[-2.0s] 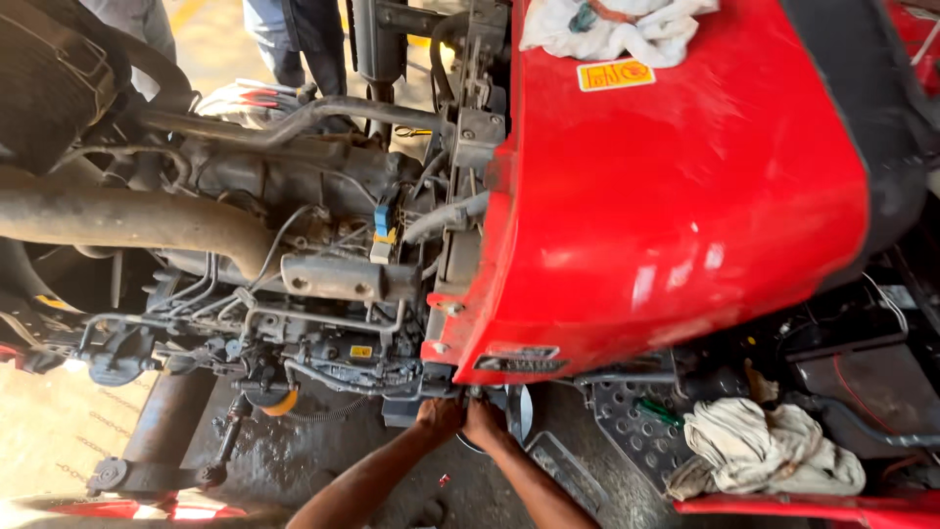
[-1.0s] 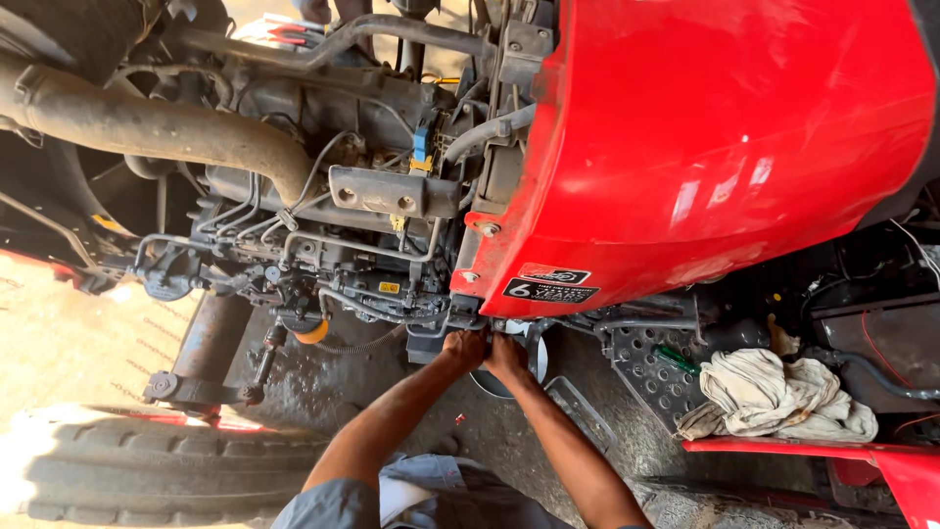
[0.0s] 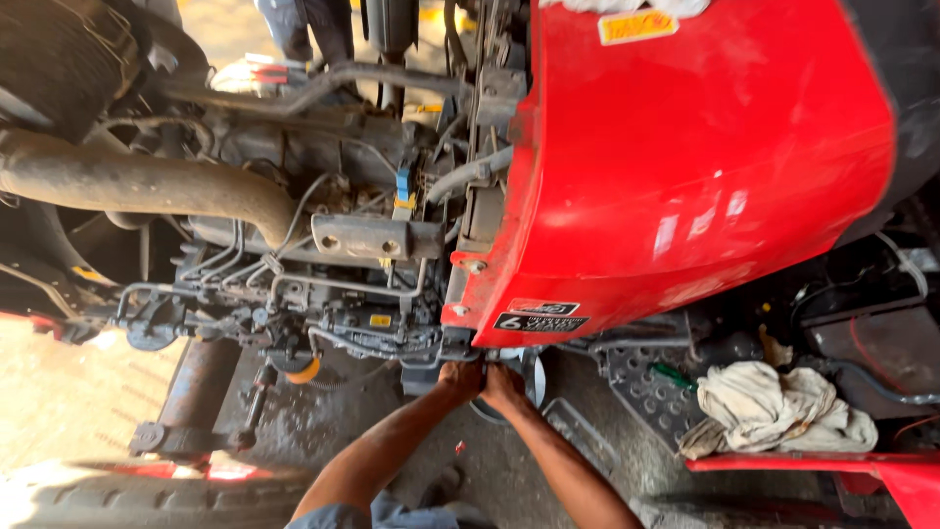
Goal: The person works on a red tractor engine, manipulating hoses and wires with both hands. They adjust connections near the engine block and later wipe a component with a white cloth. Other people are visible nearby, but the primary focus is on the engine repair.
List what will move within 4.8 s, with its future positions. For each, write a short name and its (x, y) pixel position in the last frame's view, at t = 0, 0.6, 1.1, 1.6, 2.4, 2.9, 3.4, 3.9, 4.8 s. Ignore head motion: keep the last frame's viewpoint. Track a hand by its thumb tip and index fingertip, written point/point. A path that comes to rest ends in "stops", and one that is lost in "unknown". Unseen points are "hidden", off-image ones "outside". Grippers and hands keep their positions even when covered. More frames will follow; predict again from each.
left hand: (485, 378)/(486, 360) (489, 378)/(489, 357) (489, 376)/(486, 358) (486, 365)/(486, 352) (489, 368)/(487, 362) (489, 373)/(480, 354) (433, 426)/(443, 400) (257, 160)/(274, 153) (305, 114)/(321, 107)
right hand: (472, 379)/(480, 368) (477, 377)/(483, 366) (484, 376)/(487, 368) (486, 375)/(486, 371) (486, 372)/(486, 365) (478, 377)/(492, 353) (471, 409)/(461, 389) (395, 177)/(387, 149) (339, 96)/(342, 91)

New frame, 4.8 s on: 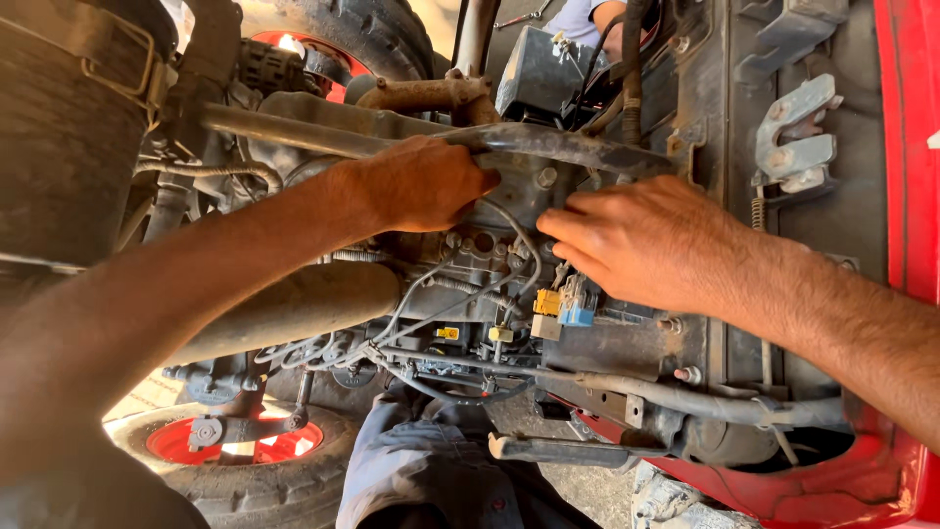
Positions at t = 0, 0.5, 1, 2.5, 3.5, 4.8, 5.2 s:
left hand: (464, 210)/(477, 189) (484, 197)/(485, 190) (474, 157)/(516, 135) (498, 171)/(543, 119) (497, 175)/(543, 123) stops
right hand: (562, 253)/(551, 225) (581, 208)/(581, 181) (607, 177)/(602, 151) (582, 186)/(582, 152) (581, 195)/(581, 146) stops

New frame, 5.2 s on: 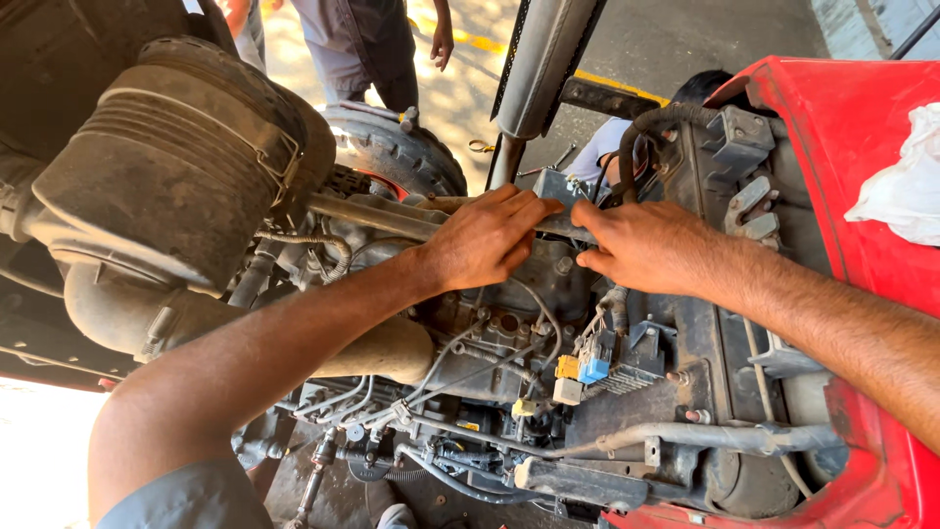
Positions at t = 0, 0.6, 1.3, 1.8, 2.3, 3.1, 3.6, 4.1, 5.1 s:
right hand: (584, 261)/(588, 222) (578, 255)/(596, 239) (578, 253)/(591, 232) (579, 252)/(587, 230) (580, 248)/(591, 227) (581, 254)/(586, 223) (581, 254)/(591, 230) (586, 258)/(600, 239) (580, 261)/(590, 237)

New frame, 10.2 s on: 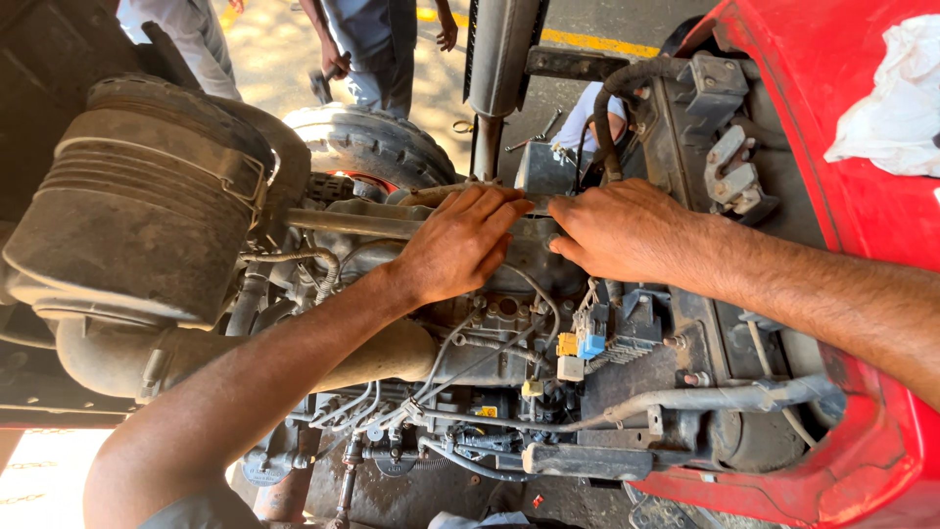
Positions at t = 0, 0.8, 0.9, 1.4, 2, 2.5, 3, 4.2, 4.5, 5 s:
right hand: (560, 249)/(580, 226) (561, 245)/(576, 217) (561, 244)/(575, 216) (561, 239)/(574, 212) (561, 237)/(569, 209) (559, 238)/(570, 211) (559, 236)/(572, 210) (556, 233)/(569, 208) stops

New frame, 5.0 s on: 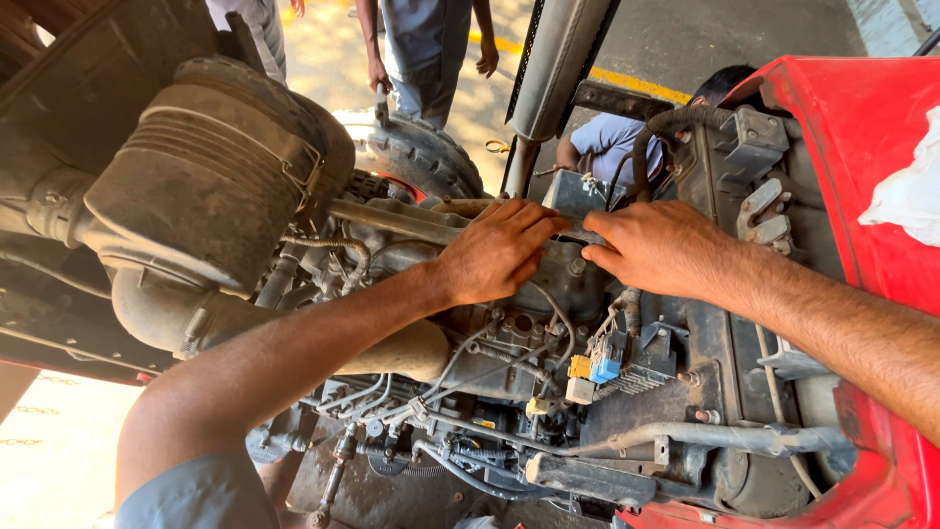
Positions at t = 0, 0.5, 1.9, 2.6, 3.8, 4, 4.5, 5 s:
left hand: (535, 258)/(564, 223) (535, 258)/(564, 223) (539, 259)/(567, 223) (541, 261)/(570, 225) (534, 262)/(567, 220) (536, 261)/(567, 219) (522, 205)/(538, 189) (519, 193)/(538, 187)
right hand: (589, 257)/(600, 235) (590, 246)/(599, 229) (611, 252)/(616, 234) (599, 254)/(597, 200) (592, 256)/(595, 222) (593, 256)/(597, 222) (588, 242)/(586, 222) (589, 229)/(586, 221)

